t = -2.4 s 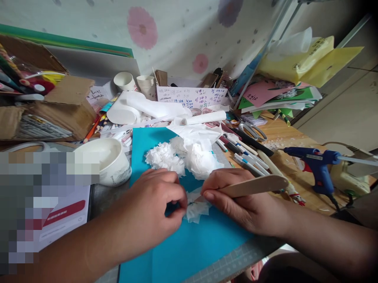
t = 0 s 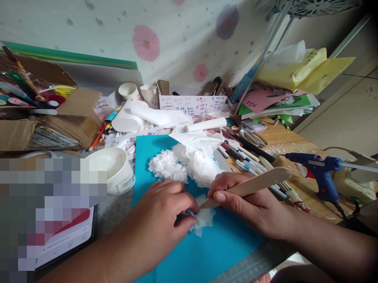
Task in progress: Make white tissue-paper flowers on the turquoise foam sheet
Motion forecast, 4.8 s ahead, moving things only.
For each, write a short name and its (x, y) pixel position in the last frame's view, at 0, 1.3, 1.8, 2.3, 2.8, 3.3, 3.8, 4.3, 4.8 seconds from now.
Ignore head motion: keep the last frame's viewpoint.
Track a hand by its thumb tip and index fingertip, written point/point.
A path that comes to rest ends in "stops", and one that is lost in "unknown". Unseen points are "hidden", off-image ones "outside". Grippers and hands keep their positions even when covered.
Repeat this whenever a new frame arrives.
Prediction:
wooden craft stick: (245, 188) (222, 174) (222, 250) (259, 177) (237, 213) (233, 190) (232, 186) (230, 183) (234, 185)
left hand: (190, 217)/(194, 216) (187, 214)/(194, 211) (186, 214)/(185, 216) (184, 216)/(195, 212) (191, 217)/(191, 215) (190, 219)/(194, 212) (187, 212)/(195, 212) (185, 202)/(192, 205) (173, 217)/(195, 229)
right hand: (214, 195)/(212, 203) (226, 176)/(224, 179) (209, 214)/(206, 215) (235, 184)/(218, 195) (205, 219)/(208, 224) (213, 197)/(208, 207) (213, 193)/(217, 210) (210, 189)/(212, 206) (216, 196)/(215, 209)

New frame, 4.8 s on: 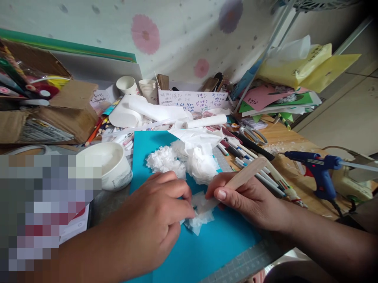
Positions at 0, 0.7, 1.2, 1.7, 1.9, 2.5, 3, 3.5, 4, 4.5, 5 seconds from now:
wooden craft stick: (234, 182) (224, 162) (220, 163) (221, 221) (220, 219) (214, 214) (217, 230) (258, 154) (241, 176) (228, 200) (244, 204)
small unfinished white tissue flower: (199, 214) (204, 210) (202, 211) (202, 215) (198, 215) (195, 209) (191, 215) (197, 212) (191, 218) stops
left hand: (171, 213)/(193, 226) (178, 226)/(201, 229) (176, 233)/(200, 232) (178, 240)/(191, 238) (177, 243)/(187, 242) (178, 240)/(188, 240) (177, 208)/(180, 219) (181, 199)/(180, 199) (173, 190)/(177, 191) (171, 184)/(174, 186) (172, 186)/(184, 192)
right hand: (215, 193)/(214, 206) (224, 172)/(218, 171) (216, 168)/(219, 174) (212, 205)/(209, 204) (211, 208)/(202, 209) (214, 213)/(207, 218) (206, 214)/(205, 219) (240, 155)/(224, 176) (211, 187)/(214, 203) (197, 205)/(201, 211) (210, 218)/(203, 220)

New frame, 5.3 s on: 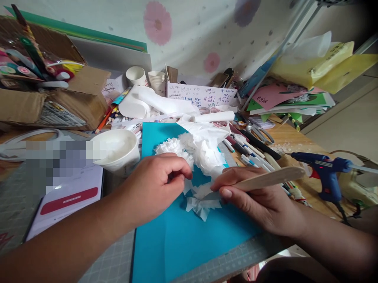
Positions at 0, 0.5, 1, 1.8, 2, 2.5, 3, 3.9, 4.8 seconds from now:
wooden craft stick: (253, 183) (230, 185) (283, 220) (274, 229) (279, 210) (260, 264) (252, 268) (250, 264) (309, 236)
small unfinished white tissue flower: (201, 200) (198, 203) (204, 200) (204, 199) (209, 198) stops
small white tissue square: hidden hidden hidden (195, 202) (207, 239) (210, 229) (209, 222) (208, 221) (205, 214)
left hand: (180, 175)/(191, 181) (182, 181)/(190, 188) (183, 180)/(191, 186) (190, 193)/(196, 197) (192, 220)/(200, 226) (197, 206)/(203, 219) (197, 190)/(198, 197) (197, 208)/(195, 220) (188, 201)/(194, 205)
right hand: (222, 191)/(218, 200) (198, 196)/(202, 205) (241, 227)/(227, 227) (236, 228)/(219, 217) (245, 213)/(229, 209) outside/(240, 276) (238, 253)/(224, 244) (242, 260)/(229, 254) (263, 232)/(241, 229)

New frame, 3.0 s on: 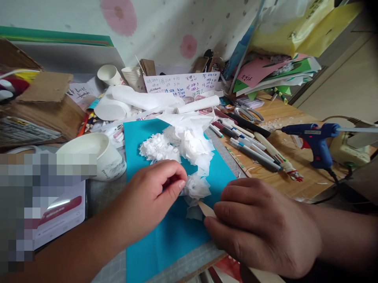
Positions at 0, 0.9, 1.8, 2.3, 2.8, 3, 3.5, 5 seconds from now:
wooden craft stick: (236, 248) (233, 245) (281, 208) (224, 140) (215, 146) (225, 154) (228, 263) (275, 174)
small unfinished white tissue flower: (197, 187) (197, 187) (197, 187) (197, 187) (197, 187) (194, 195) (199, 189) (194, 192)
left hand: (182, 182)/(184, 189) (186, 199)/(184, 211) (177, 194)/(181, 197) (180, 180)/(178, 189) (187, 183)/(186, 161) (184, 197)/(186, 206) (179, 200)/(183, 209) (168, 193)/(175, 200)
right hand: (220, 236)/(211, 229) (223, 242)/(216, 238) (238, 212)/(218, 213) (221, 149)/(213, 150) (200, 178)/(207, 179) (208, 175)/(208, 191) (204, 273)/(192, 249) (243, 181)/(220, 184)

